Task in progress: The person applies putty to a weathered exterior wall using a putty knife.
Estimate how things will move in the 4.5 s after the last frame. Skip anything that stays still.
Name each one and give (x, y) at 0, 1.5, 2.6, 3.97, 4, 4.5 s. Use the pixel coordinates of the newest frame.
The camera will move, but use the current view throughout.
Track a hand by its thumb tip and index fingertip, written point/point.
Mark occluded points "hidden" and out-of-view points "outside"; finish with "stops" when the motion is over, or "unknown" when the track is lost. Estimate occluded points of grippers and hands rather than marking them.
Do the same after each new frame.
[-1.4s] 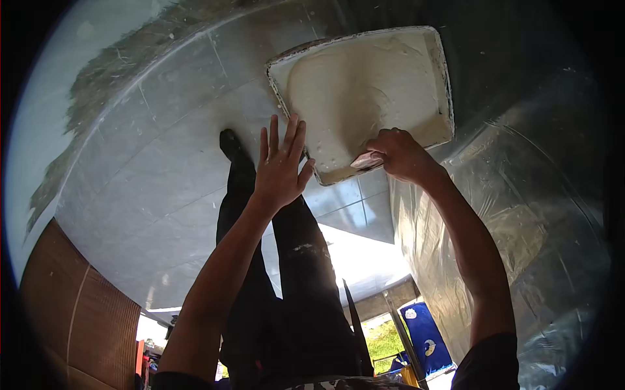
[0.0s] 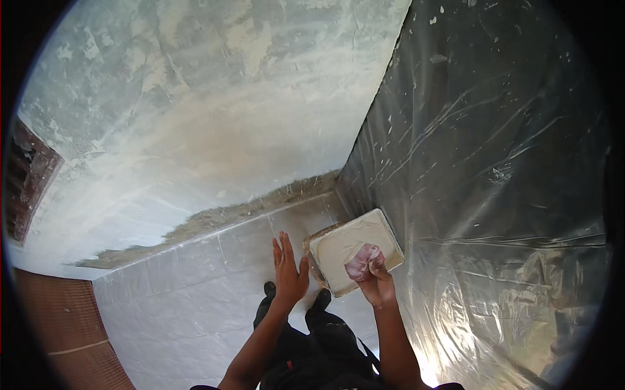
left hand: (305, 259)/(284, 235) (114, 51)/(98, 39) (110, 55)/(96, 40) stops

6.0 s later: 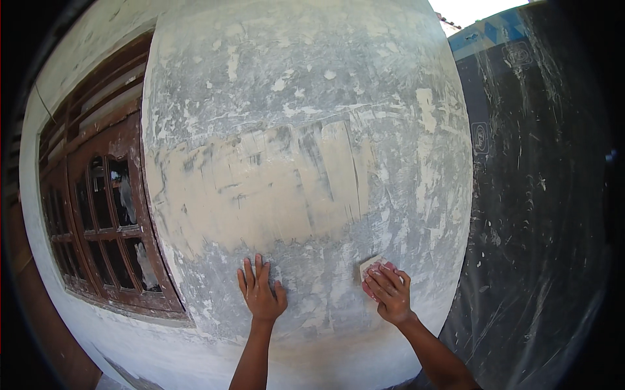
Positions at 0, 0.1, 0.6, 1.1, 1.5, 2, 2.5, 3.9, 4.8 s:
pink plastic putty scraper: (375, 275) (376, 227) (365, 144) (379, 214) (382, 327) (365, 195) (382, 186) outside outside
left hand: (274, 282)/(265, 263) (272, 283)/(263, 265) (273, 284)/(262, 266) (271, 284)/(262, 266) (277, 289)/(268, 269) (276, 291)/(271, 273) (274, 294)/(268, 276) outside outside
right hand: (380, 291)/(366, 279) (383, 246)/(371, 229) (372, 156)/(356, 137) (384, 230)/(368, 213) (387, 335)/(376, 324) (368, 213)/(356, 191) (388, 205)/(379, 182) outside outside

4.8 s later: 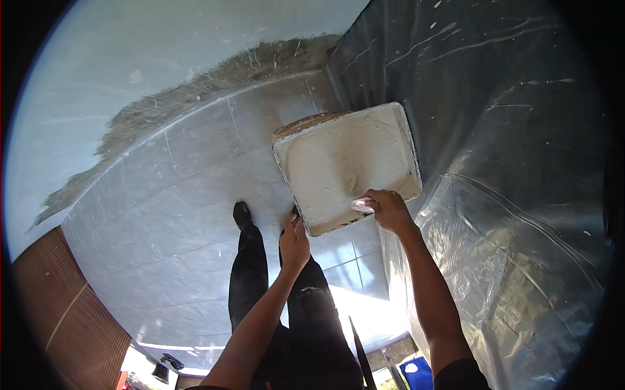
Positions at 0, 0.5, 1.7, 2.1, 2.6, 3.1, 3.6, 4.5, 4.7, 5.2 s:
pink plastic putty scraper: (363, 205) (348, 212) (368, 199) (359, 202) (346, 212) (346, 214) (380, 206) hidden hidden hidden
left hand: (300, 223)/(294, 216) (302, 221)/(315, 224) (300, 216)/(312, 221) (300, 217)/(312, 222) (301, 217)/(313, 222) (299, 217)/(310, 222) (268, 204)/(262, 194) unknown
right hand: (367, 202)/(362, 198) (356, 210)/(344, 207) (371, 196)/(362, 195) (363, 200)/(354, 198) (354, 209)/(343, 210) (352, 211)/(342, 211) (387, 197)/(376, 186) unknown

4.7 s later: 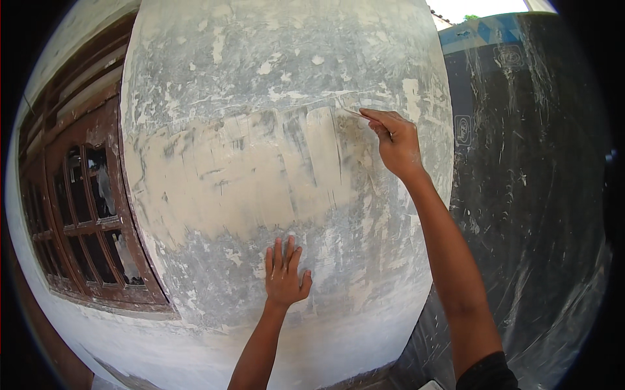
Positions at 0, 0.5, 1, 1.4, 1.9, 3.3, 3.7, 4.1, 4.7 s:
pink plastic putty scraper: (358, 114) (365, 222) (344, 154) (362, 185) (372, 251) (375, 162) (373, 339) outside outside
left hand: (304, 271)/(295, 249) (306, 271)/(300, 249) (304, 269)/(298, 250) (302, 271)/(296, 253) (304, 270)/(299, 251) (302, 269)/(295, 249) (327, 325)/(315, 300) outside outside
right hand: (375, 125)/(364, 110) (372, 239)/(360, 222) (353, 174)/(338, 151) (374, 199)/(362, 180) (378, 266)/(367, 251) (381, 176)/(370, 157) (377, 344)/(372, 339) outside outside

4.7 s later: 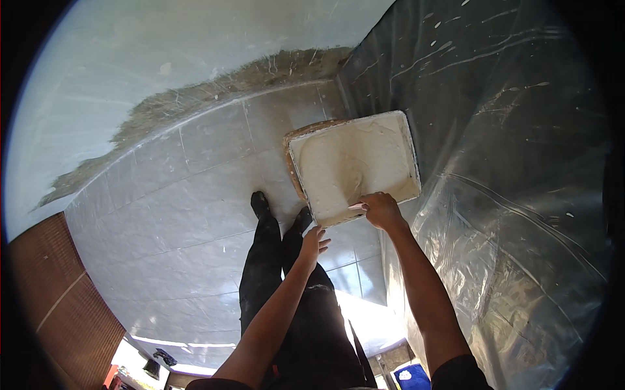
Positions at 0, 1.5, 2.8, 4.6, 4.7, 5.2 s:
pink plastic putty scraper: (357, 207) (342, 209) hidden hidden hidden hidden
left hand: (321, 226)/(318, 226) (307, 218)/(311, 232) unknown
right hand: (364, 206)/(357, 202) (343, 207)/(335, 203) unknown

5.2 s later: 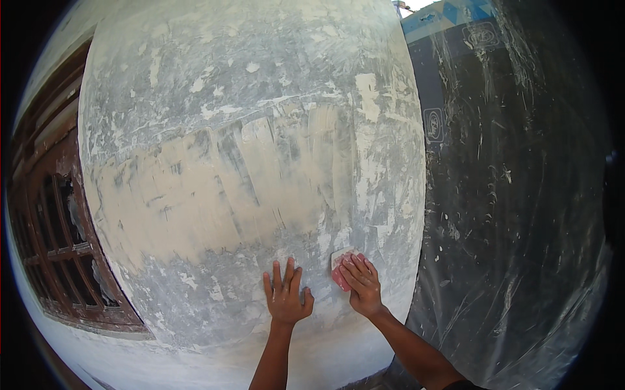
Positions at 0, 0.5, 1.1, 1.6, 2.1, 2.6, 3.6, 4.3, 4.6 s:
pink plastic putty scraper: (346, 269) (359, 180) (373, 159) (366, 289) (364, 206) (383, 360) outside outside outside
right hand: (355, 283)/(341, 267) (368, 198)/(354, 176) (386, 171)/(372, 148) (377, 295)/(361, 285) (372, 221)/(359, 200) (384, 365)/(382, 357) outside outside outside

